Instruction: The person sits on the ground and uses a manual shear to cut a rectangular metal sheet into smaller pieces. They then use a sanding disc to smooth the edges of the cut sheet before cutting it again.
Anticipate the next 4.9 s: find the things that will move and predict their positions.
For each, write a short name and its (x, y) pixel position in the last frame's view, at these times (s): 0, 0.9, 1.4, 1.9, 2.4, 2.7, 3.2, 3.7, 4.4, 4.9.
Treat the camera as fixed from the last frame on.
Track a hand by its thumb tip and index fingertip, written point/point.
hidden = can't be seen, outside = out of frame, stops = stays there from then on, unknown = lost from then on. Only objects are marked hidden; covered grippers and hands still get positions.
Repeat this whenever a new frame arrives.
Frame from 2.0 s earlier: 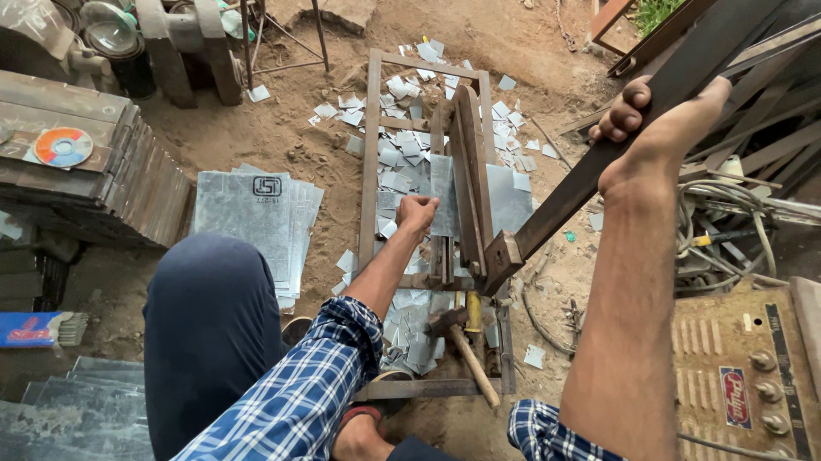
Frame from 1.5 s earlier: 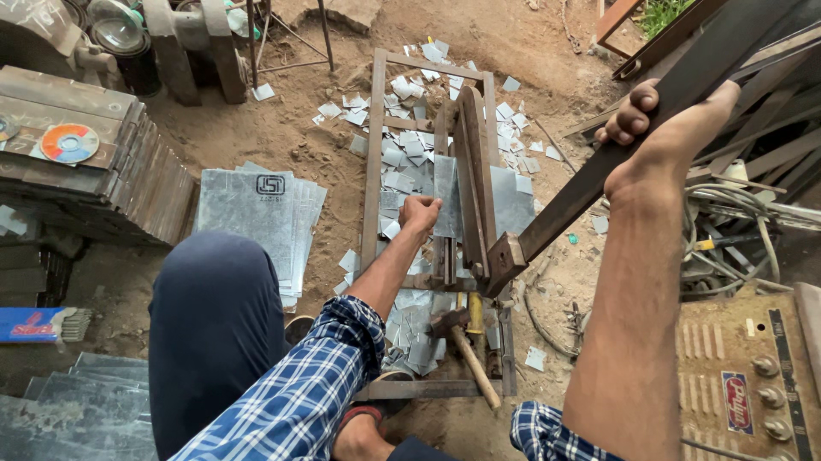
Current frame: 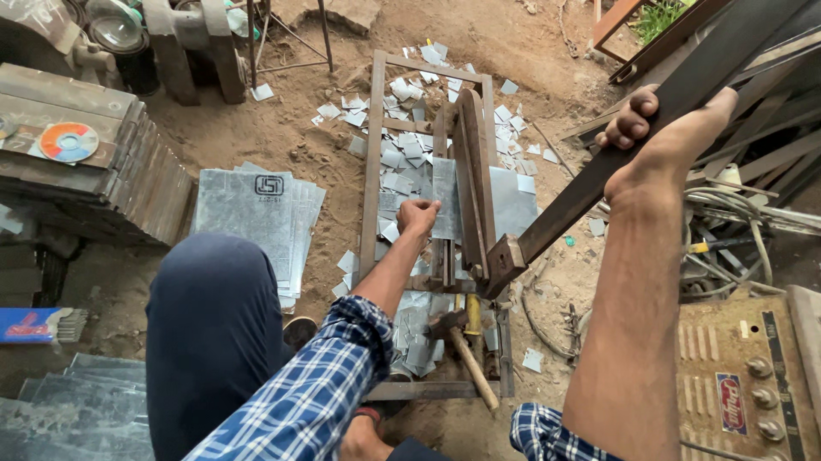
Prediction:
rectangular galvanized metal sheet: (496, 201) (501, 202) (428, 225) (426, 226) (417, 218) (425, 212) stops
long dark steel shear lever: (648, 127) (668, 218) (637, 122) (637, 122) (632, 120) (627, 120) (630, 118) (629, 120) (654, 160) (642, 385)
left hand: (442, 200)/(434, 203) (444, 203)/(434, 206) (418, 196)/(409, 196) (420, 234)/(425, 230) (405, 210)/(398, 200) (420, 207)/(404, 192) (421, 206)/(402, 192) stops
right hand: (733, 92)/(659, 118) (782, 182)/(703, 203) (719, 63)/(663, 87) (722, 54)/(664, 82) (728, 53)/(661, 89) (726, 55)/(662, 85) (729, 55)/(660, 81) (728, 56)/(659, 88) (752, 115)/(674, 143) (719, 417)/(636, 397)

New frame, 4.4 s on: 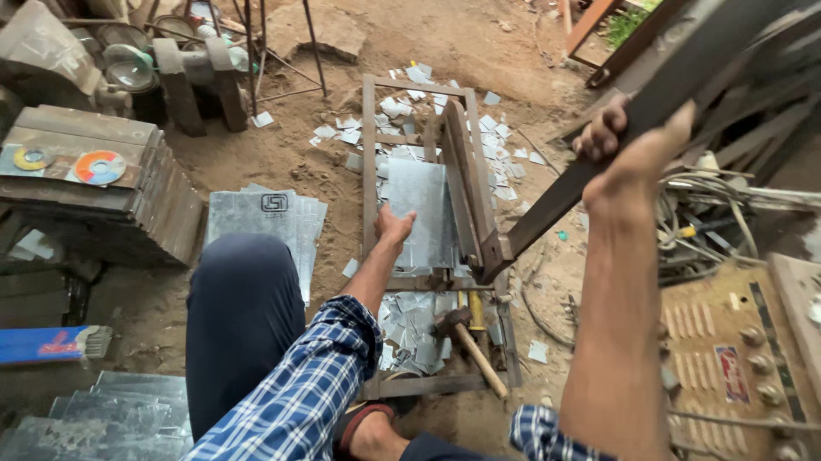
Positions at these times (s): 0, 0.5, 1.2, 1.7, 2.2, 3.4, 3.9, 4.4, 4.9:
rectangular galvanized metal sheet: (422, 215) (423, 214) (423, 219) (421, 218) (430, 227) (446, 223) stops
long dark steel shear lever: (616, 143) (624, 339) (632, 308) (603, 382) (593, 111) (603, 119) stops
left hand: (418, 210)/(397, 200) (418, 209)/(394, 197) (420, 216)/(403, 208) (418, 213)/(402, 204) (417, 217)/(411, 225) (434, 206)/(431, 220) stops
right hand: (692, 97)/(630, 127) (690, 354)/(622, 352) (682, 321)/(643, 347) (678, 388)/(634, 415) (696, 59)/(615, 83) (708, 68)/(624, 101) (704, 71)/(622, 102) stops

